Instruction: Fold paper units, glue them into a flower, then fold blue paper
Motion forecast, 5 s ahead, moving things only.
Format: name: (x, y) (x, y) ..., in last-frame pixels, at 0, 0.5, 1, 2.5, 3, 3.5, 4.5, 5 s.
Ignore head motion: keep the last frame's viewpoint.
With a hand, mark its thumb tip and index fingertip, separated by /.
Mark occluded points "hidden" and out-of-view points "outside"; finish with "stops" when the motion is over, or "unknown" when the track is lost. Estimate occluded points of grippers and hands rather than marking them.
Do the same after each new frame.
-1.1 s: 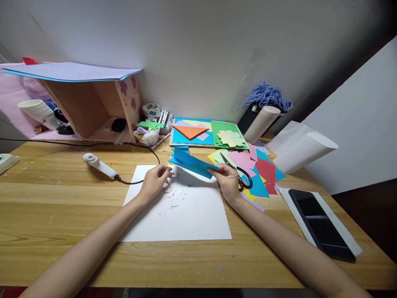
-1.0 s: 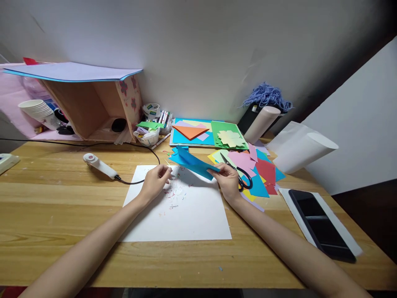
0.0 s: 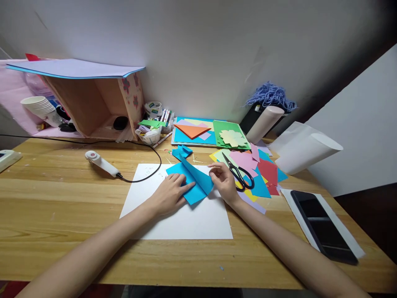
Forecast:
left hand: (187, 195)/(197, 184) (182, 204)/(199, 189) (187, 194)/(193, 191) (179, 173)/(172, 178) (177, 171)/(170, 177) (178, 173)/(175, 176) (177, 169)/(178, 167) unknown
right hand: (212, 173)/(209, 167) (207, 179)/(200, 168) (207, 190)/(203, 187) (209, 170)/(210, 170) stops

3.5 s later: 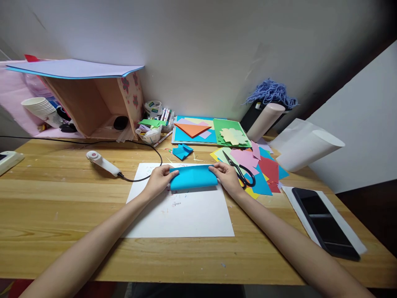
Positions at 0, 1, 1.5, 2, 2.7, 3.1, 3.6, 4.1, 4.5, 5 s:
blue square paper sheet: (194, 177) (195, 177) (195, 179) (188, 181) (193, 193) (192, 195) (193, 182) stops
left hand: (179, 171)/(176, 174) (178, 168)/(178, 165) unknown
right hand: (210, 167)/(212, 171) (210, 167)/(212, 170) (209, 169)/(211, 170) (210, 170)/(210, 172) (203, 176)/(206, 179) (202, 177)/(205, 180) (205, 175)/(199, 176) (197, 181)/(195, 185) (202, 175)/(199, 174) (206, 170)/(207, 177)

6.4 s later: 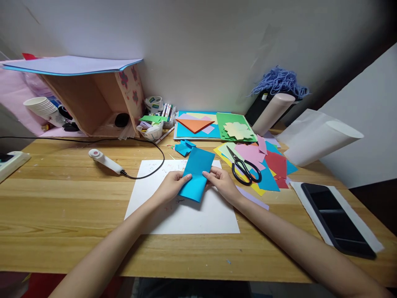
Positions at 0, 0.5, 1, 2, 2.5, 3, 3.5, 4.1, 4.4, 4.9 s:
blue square paper sheet: (197, 174) (197, 172) (199, 169) (200, 167) (199, 166) (202, 168) (205, 164) (196, 161) (188, 159) (192, 165)
left hand: (194, 175)/(191, 185) (193, 173)/(192, 182) (196, 175)/(194, 182) (194, 174)/(192, 182) (193, 173)/(191, 181) (190, 170)/(185, 176) (200, 179)/(197, 192) (188, 175)/(180, 187) (180, 173)/(173, 182) (183, 176)/(180, 181)
right hand: (203, 173)/(201, 174) (201, 176)/(199, 176) (200, 177)/(199, 175) (197, 186)/(201, 182) (197, 192)/(198, 182) (201, 175)/(205, 189) (199, 183)/(197, 183) (207, 171)/(210, 175) (212, 165)/(214, 168) (204, 173)/(206, 174)

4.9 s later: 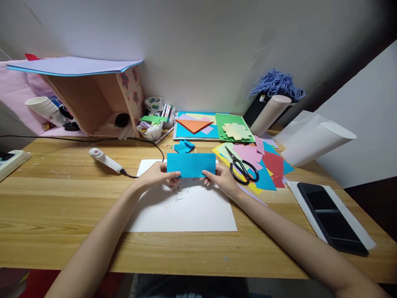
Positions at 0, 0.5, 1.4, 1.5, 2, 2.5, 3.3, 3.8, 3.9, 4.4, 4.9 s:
blue square paper sheet: (191, 165) (191, 165) (195, 157) (194, 169) (192, 167) (187, 173) (191, 171) (189, 170) stops
left hand: (181, 175)/(179, 180) (192, 176)/(190, 179) (176, 156)/(181, 163) (183, 160)/(190, 167) (182, 167)/(178, 168) (177, 173)/(168, 150) (192, 190)/(193, 187) (185, 181)/(182, 187) (184, 180)/(178, 183) (183, 179)/(174, 179) (184, 179)/(174, 179)
right hand: (203, 172)/(205, 174) (200, 176)/(201, 178) (206, 169)/(202, 168) (204, 173)/(202, 172) (204, 175)/(208, 176) (206, 175)/(199, 177) (209, 184)/(204, 181) (206, 176)/(208, 180) (205, 174)/(209, 178) stops

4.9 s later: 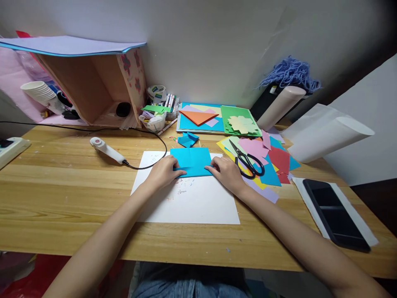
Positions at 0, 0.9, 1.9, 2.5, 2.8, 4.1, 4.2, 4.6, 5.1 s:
left hand: (187, 172)/(177, 171) (194, 173)/(186, 173) (195, 172)/(187, 172) (195, 174)/(187, 172) (194, 175)/(187, 171) (177, 178)/(176, 168) (176, 178)/(176, 168) (182, 182)/(183, 165) (187, 170)/(189, 171)
right hand: (206, 166)/(213, 169) (208, 163)/(214, 169) (204, 179)/(196, 180) (212, 176)/(211, 181) (219, 175)/(216, 180) (213, 174)/(206, 175) (213, 175)/(206, 175) (209, 178)/(204, 174) (212, 172)/(208, 165)

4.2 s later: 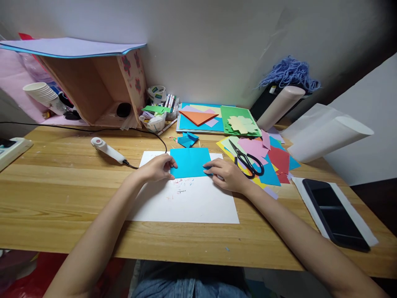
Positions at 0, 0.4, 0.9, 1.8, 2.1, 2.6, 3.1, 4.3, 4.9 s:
blue square paper sheet: (190, 163) (191, 163) (193, 161) (197, 177) (197, 177) (197, 175) (195, 179) stops
left hand: (176, 178)/(176, 168) (182, 182)/(183, 165) (187, 170)/(189, 171) (177, 159)/(185, 155) (187, 167)/(196, 160) (188, 166)/(192, 160) (188, 172)/(195, 166) (193, 173)/(197, 165) (199, 177)/(199, 164)
right hand: (213, 175)/(205, 175) (209, 178)/(203, 174) (211, 171)/(207, 165) (210, 164)/(208, 161) (210, 164)/(208, 161) (210, 164)/(208, 160) (210, 172)/(199, 164) (208, 176)/(196, 172) (207, 178)/(197, 173)

